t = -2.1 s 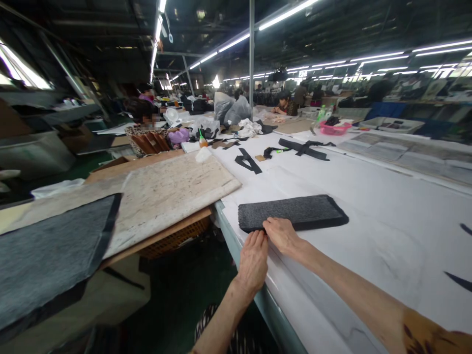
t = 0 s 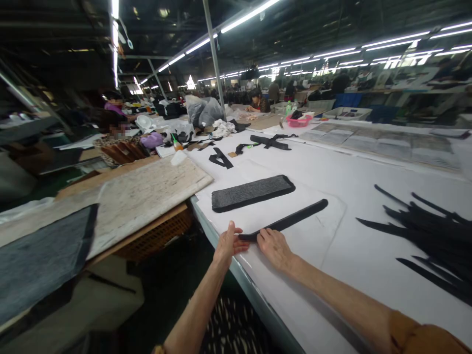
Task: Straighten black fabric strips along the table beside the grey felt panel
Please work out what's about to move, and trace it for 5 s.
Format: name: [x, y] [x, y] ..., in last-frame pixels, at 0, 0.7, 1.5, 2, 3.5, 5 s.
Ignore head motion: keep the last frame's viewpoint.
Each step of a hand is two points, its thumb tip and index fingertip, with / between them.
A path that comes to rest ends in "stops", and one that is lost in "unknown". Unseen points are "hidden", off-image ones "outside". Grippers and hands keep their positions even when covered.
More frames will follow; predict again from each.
long black fabric strip: [284, 222] [284, 227] [284, 226] [286, 225] [271, 229] [226, 261]
left hand: [233, 222]/[243, 231] [232, 246]/[241, 242] [237, 251]/[239, 254] [240, 254]/[247, 248] [226, 245]/[226, 259] unknown
right hand: [262, 240]/[260, 243] [254, 236]/[254, 241] [256, 239]/[256, 242] [255, 241]/[251, 242] [245, 244]/[240, 245] [238, 249]/[239, 252]

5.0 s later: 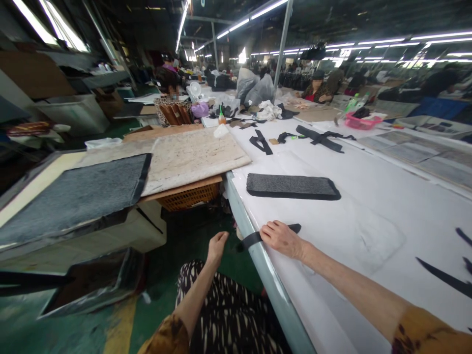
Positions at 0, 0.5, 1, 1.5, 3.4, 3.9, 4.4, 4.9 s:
long black fabric strip: [251, 239] [257, 237] [243, 243] [242, 245] [320, 231] hidden hidden hidden
right hand: [266, 233]/[264, 236] [279, 230]/[277, 234] [266, 234]/[265, 237] [278, 232]/[275, 235] [341, 229]/[346, 235] unknown

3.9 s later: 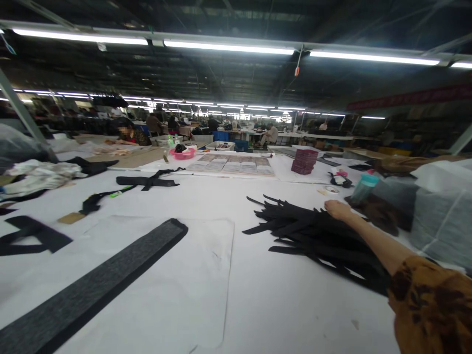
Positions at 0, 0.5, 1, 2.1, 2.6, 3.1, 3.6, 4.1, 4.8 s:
long black fabric strip: hidden hidden hidden [128, 309] [143, 306] [157, 303] [172, 299] [169, 304] [168, 307]
right hand: [328, 207]/[325, 210] [230, 241]/[230, 245] [86, 349]/outside outside unknown

